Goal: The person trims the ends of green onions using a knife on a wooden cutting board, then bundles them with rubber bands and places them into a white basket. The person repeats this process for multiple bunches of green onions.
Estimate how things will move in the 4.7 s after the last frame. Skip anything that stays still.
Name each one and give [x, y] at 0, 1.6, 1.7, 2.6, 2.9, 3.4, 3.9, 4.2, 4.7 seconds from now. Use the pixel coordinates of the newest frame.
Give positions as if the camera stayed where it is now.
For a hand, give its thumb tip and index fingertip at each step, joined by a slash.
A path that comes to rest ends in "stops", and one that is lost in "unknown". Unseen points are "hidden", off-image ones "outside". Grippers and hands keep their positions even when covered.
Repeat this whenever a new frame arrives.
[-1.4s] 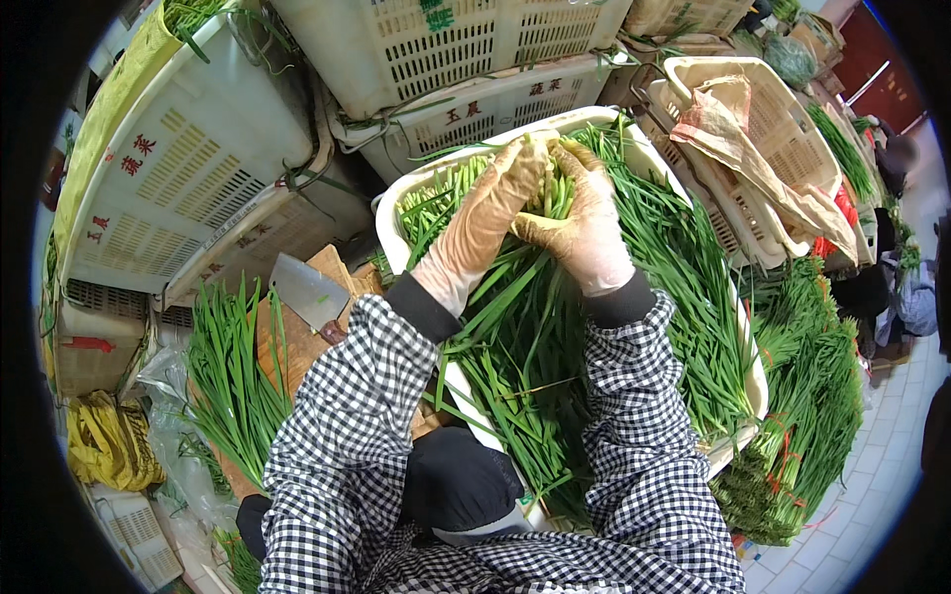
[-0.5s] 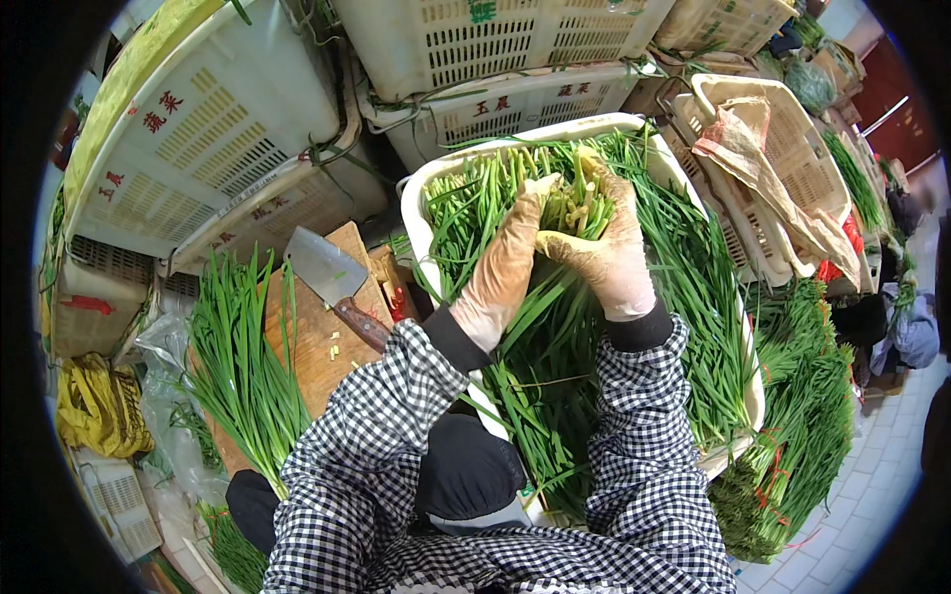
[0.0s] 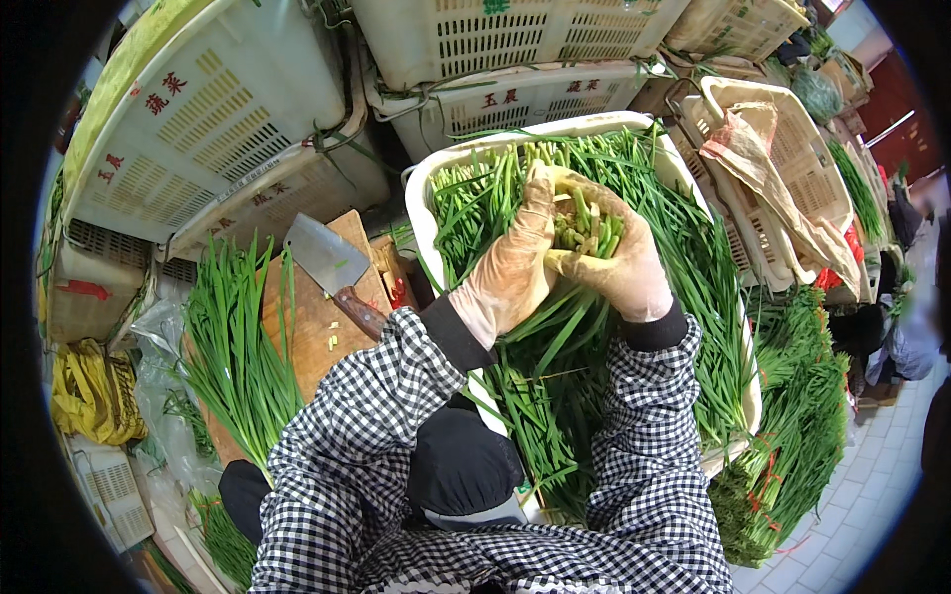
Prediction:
large bunch of green onions: [572, 260] hidden hidden [407, 392] [416, 402] [306, 333] [345, 241] [345, 248] [333, 234]
left hand: [534, 174]/[581, 165] [325, 368]/[312, 326] [332, 366]/[316, 318] [402, 420]/[437, 390] [423, 411]/[444, 393] [322, 351]/[309, 254] [375, 252]/[363, 196] [365, 226]/[349, 191] [321, 299]/[268, 196]

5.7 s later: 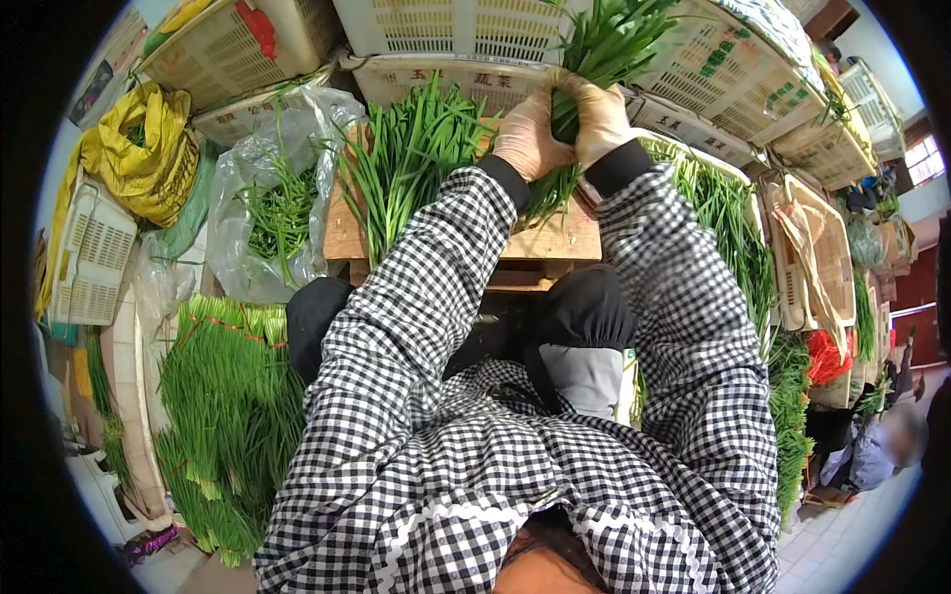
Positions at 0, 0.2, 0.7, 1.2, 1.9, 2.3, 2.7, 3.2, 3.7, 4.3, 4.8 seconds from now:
large bunch of green onions: [572, 104] [580, 114] [693, 43] [522, 237] [378, 314] [345, 334] [337, 338] [364, 322] [352, 338] [345, 328] [330, 336]
small handful of loose green onion leaves: hidden hidden hidden hidden hidden hidden [516, 147] [423, 189] [402, 246] [437, 248] [529, 202]
left hand: [591, 152]/[555, 81] [588, 159]/[565, 83] [553, 208]/[546, 165] [519, 297]/[538, 295] [393, 412]/[389, 380] [369, 417]/[363, 389] [355, 425]/[334, 384] [364, 412]/[320, 364] [333, 398]/[296, 352] [316, 389]/[282, 347] [280, 386]/[264, 349]
right hand: [567, 65]/[567, 59] [576, 73]/[577, 70] [664, 36]/[654, 15] [486, 376]/[445, 370] [533, 168]/[527, 159] [406, 257]/[407, 208] [500, 150]/[490, 138] [445, 199]/[438, 183] [393, 269]/[400, 231] [416, 275]/[419, 261] [522, 177]/[511, 178]

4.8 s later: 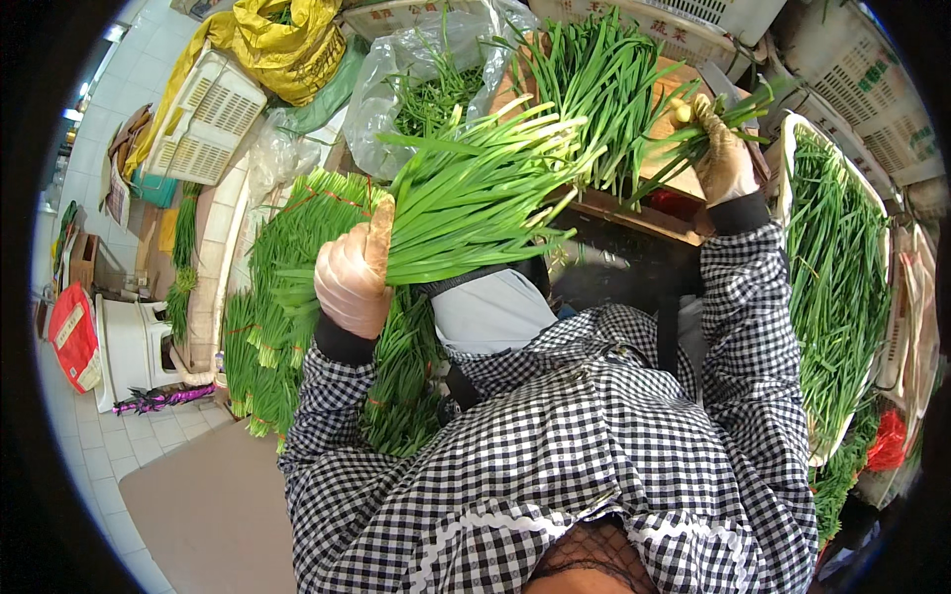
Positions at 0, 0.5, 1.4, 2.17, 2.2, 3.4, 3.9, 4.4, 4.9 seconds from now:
large bunch of green onions: [461, 205] [455, 199] [448, 198] [477, 196] [477, 197] [406, 194] [420, 208] [385, 267] [415, 262]
small handful of loose green onion leaves: [698, 134] [597, 167] [660, 148] [657, 171] [652, 174] [696, 154] [614, 140] [673, 141] [611, 194]
left hand: [384, 248]/[382, 196] [376, 210]/[405, 171] [359, 209]/[377, 177] [380, 205]/[381, 167] [383, 204]/[384, 165] [305, 190]/[287, 168] [318, 195]/[309, 178] [257, 258]/[254, 253] [290, 272]/[282, 259]
right hand: [696, 106]/[684, 106] [585, 178]/[582, 162] [665, 109]/[632, 116] [623, 202]/[604, 183] [621, 211]/[602, 194] [698, 138]/[673, 126] [575, 167]/[543, 139] [659, 128]/[633, 134] [603, 201]/[589, 192]

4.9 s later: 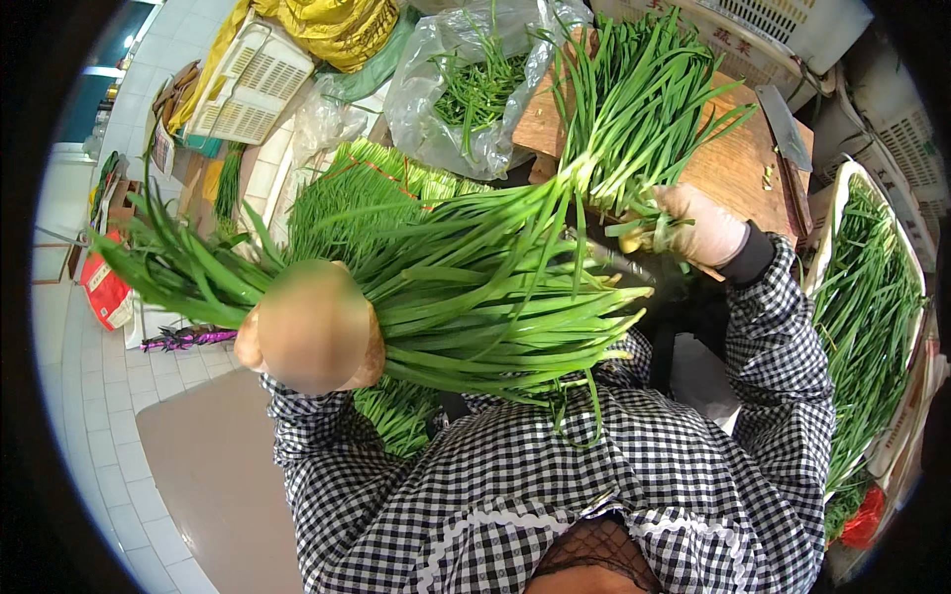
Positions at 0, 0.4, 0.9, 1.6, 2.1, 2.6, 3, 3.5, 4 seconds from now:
large bunch of green onions: [453, 294] [440, 301] [484, 219] [532, 244] [523, 278] [495, 257] [497, 253] [520, 243] [488, 227]
small handful of loose green onion leaves: [651, 226] outside hidden hidden hidden hidden hidden hidden hidden
left hand: [339, 288]/[333, 284] [346, 270]/[339, 247] [425, 282]/[418, 244] [467, 304]/[472, 262] [464, 297]/[457, 263] [436, 312]/[427, 273] [428, 300]/[417, 253] [450, 273]/[450, 238] [416, 270]/[410, 231]
right hand: [642, 232]/[631, 219] outside [645, 79]/[609, 61] [688, 172]/[680, 160] [852, 48]/[835, 26] [703, 148]/[681, 162] [712, 168]/[700, 154] [595, 176]/[595, 157] [741, 148]/[732, 131]

